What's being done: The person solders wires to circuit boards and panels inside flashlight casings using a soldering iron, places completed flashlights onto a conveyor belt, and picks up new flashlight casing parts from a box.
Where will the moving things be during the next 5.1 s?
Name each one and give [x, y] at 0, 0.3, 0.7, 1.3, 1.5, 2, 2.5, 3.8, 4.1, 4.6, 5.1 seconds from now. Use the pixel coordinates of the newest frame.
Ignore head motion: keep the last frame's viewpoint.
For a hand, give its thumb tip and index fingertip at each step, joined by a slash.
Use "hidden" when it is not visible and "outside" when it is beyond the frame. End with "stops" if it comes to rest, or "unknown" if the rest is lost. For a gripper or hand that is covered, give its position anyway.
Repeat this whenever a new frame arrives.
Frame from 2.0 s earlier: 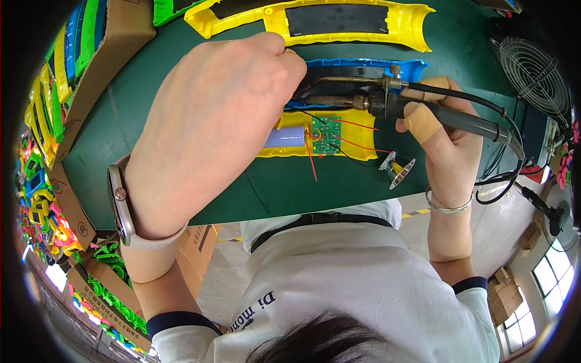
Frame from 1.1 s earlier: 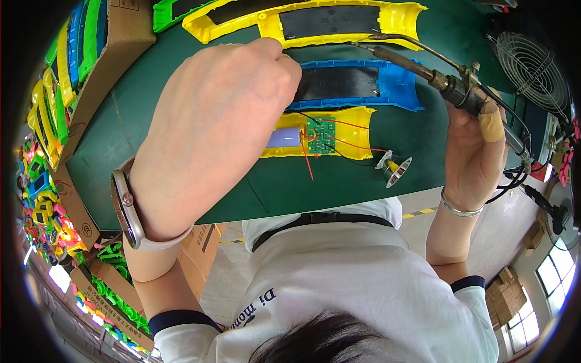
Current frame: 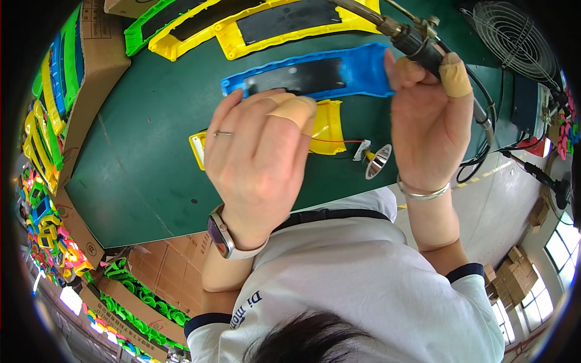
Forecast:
soldering iron with solder feeder: [419, 47] [384, 58] [397, 103] [381, 99] [393, 100] [444, 89] [443, 90] [400, 156] [382, 153] [378, 153] [413, 139]
yellow casing half with battery, circuit board and reflector: [313, 130] [313, 130] [313, 130] [313, 130] [313, 130] [313, 130] [313, 130] [272, 121] stops
left hand: [295, 113]/[302, 99] [252, 103]/[254, 92] [251, 102]/[255, 91] [252, 101]/[256, 92] [253, 103]/[256, 94] [253, 102]/[255, 95] [255, 101]/[258, 95] [261, 151]/[259, 142] stops
right hand: [450, 67]/[428, 48] [426, 79]/[399, 52] [416, 115]/[416, 77] [390, 110]/[394, 78] [413, 111]/[413, 78] [478, 107]/[455, 79] [477, 105]/[453, 80] [418, 171]/[421, 133] [395, 166]/[401, 139] [391, 167]/[398, 139] [439, 153]/[427, 127]

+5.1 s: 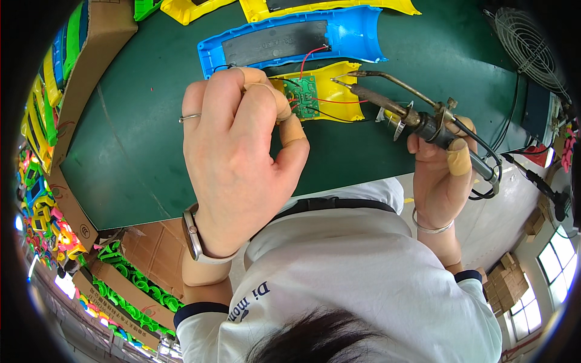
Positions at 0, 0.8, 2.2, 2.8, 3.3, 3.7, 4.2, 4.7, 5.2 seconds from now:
soldering iron with solder feeder: [433, 130] [455, 108] [401, 113] [417, 110] [457, 99] [494, 99] [480, 79] [466, 74] [470, 94]
blue casing half with solar panel: [290, 43] [290, 43] [290, 43] [290, 43] [290, 43] [296, 60] [279, 90] hidden hidden
yellow casing half with battery, circuit board and reflector: [292, 96] [274, 100] [280, 96] [279, 95] [283, 97] [283, 97] [297, 113] hidden [42, 98]
left hand: [273, 123]/[275, 112] [218, 182]/[228, 174] [259, 127]/[266, 114] [261, 126]/[265, 114] [257, 100]/[256, 81] [227, 73]/[231, 47] [252, 140]/[238, 77] [50, 103]/[40, 116] unknown
right hand: [459, 145]/[447, 119] [487, 134]/[470, 102] [425, 121]/[426, 94] [448, 123]/[436, 91] [486, 113]/[469, 89] [516, 123]/[506, 106] [500, 100]/[486, 101] [488, 93]/[478, 79] [488, 109]/[479, 85]

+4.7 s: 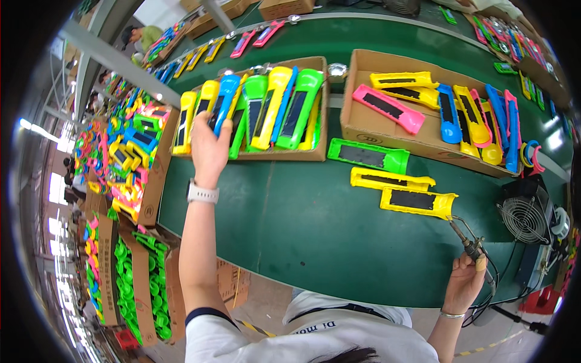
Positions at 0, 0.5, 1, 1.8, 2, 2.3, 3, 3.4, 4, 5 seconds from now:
soldering iron with solder feeder: [472, 249] [474, 262] [486, 282] [482, 262] [485, 255] [480, 242] [472, 204] [464, 243] [458, 237] [443, 237]
yellow casing half with battery, circuit board and reflector: [235, 102] [230, 113] stops
pink casing half with battery, circuit board and reflector: [268, 34] [268, 34] [262, 38] [249, 11] [262, 165] [284, 209] [371, 255] [369, 256] [366, 248] [366, 248]
pink casing half with battery, circuit board and reflector: [242, 44] [242, 44] [243, 38] [258, 66] [272, 91] [288, 176] [299, 181] stops
yellow casing half with solar panel: [417, 201] [417, 201] [417, 201] [417, 201] [417, 201] [417, 201] [417, 201] [417, 201] [417, 201] [399, 227]
left hand: [224, 120]/[207, 114] [216, 62]/[212, 60] [257, 50]/[245, 42] [226, 28]/[229, 14] [230, 148]/[238, 124] [261, 211]/[266, 196] [349, 278]/[375, 241] [368, 240]/[375, 231] [365, 286]/[377, 285] [363, 217]/[369, 213]
right hand: [483, 259]/[479, 251] [483, 270]/[483, 255] [490, 290]/[486, 280] [490, 275]/[485, 263] [492, 268]/[486, 259] [490, 254]/[481, 247] [484, 212]/[477, 205] [476, 254]/[468, 244] [472, 249]/[465, 233] [457, 240]/[453, 230]

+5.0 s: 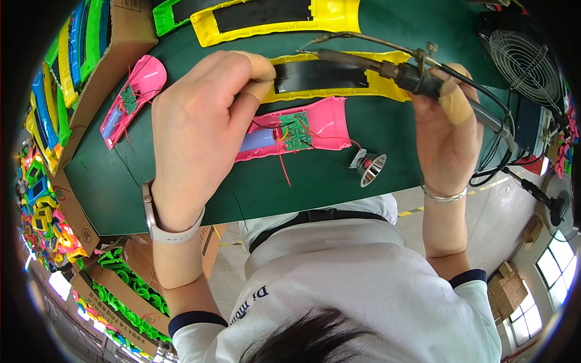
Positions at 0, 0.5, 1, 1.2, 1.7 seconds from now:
soldering iron with solder feeder: [418, 80] [392, 84] [374, 87] [374, 84] [446, 84]
left hand: [254, 86]/[259, 75] [257, 84]/[266, 78] [275, 87]/[284, 79] [274, 81]/[279, 76] [277, 83]/[278, 78]
right hand: [449, 85]/[432, 67] [415, 83]/[406, 71] [392, 85]/[387, 72] [389, 83]/[387, 71] [475, 93]/[456, 76]

